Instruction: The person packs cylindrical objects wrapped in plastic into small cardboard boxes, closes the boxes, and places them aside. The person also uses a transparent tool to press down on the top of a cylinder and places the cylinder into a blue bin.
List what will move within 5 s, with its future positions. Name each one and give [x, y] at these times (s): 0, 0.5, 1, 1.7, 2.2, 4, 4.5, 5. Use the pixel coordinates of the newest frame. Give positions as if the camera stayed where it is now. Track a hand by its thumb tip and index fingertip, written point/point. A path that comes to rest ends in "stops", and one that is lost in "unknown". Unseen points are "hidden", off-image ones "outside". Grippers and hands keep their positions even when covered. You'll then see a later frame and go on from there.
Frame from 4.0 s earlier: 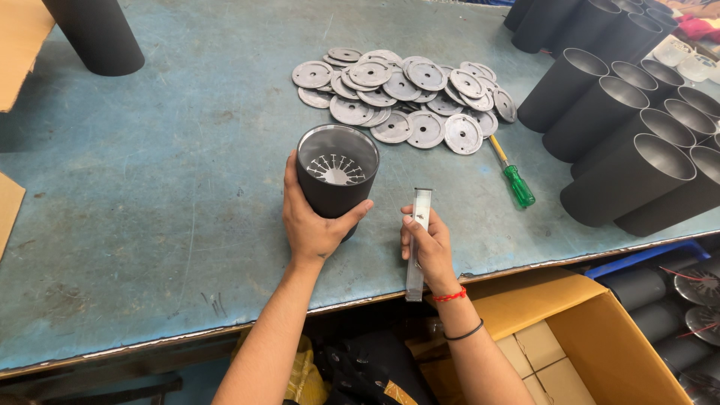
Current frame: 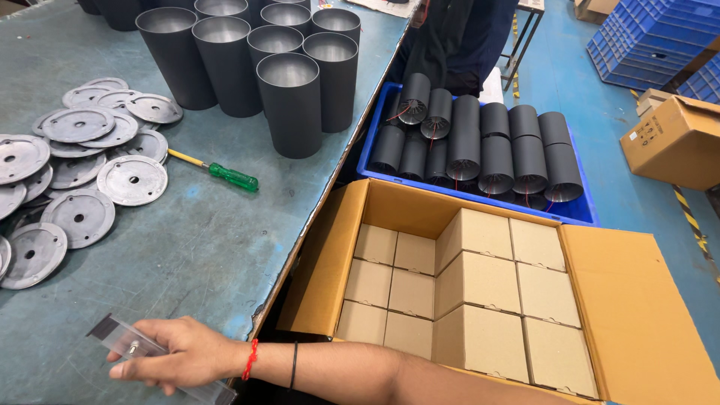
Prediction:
black cylinder with finned metal insert: hidden outside outside [262, 177] [280, 159] [246, 138] [237, 110] [225, 99]
transparent bar tool: [158, 360] outside outside [283, 177] [288, 141] [234, 127] [206, 96] [195, 79]
right hand: [120, 375]/[124, 365] outside outside [263, 195]/[281, 173] [274, 157]/[291, 149] [233, 144]/[238, 123] [216, 111]/[219, 93] [202, 95]/[206, 77]

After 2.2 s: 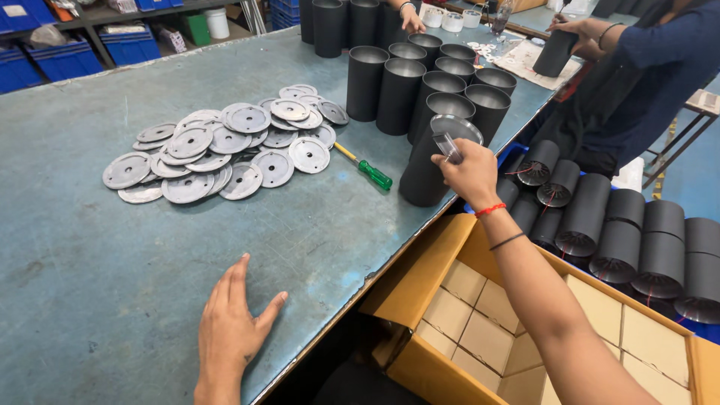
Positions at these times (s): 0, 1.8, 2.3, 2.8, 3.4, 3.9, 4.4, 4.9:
black cylinder with finned metal insert: [435, 161] [411, 141] [404, 122] [399, 112] stops
transparent bar tool: [448, 149] [406, 131] [388, 107] [386, 94] [297, 248] [249, 259] [219, 268] [214, 278]
right hand: [433, 158]/[446, 156] [401, 142]/[409, 130] [390, 119]/[397, 107] [385, 106]/[393, 94] [280, 224]/[271, 225] [242, 279]/[245, 276] [244, 293]/[250, 285] [247, 293]/[254, 286]

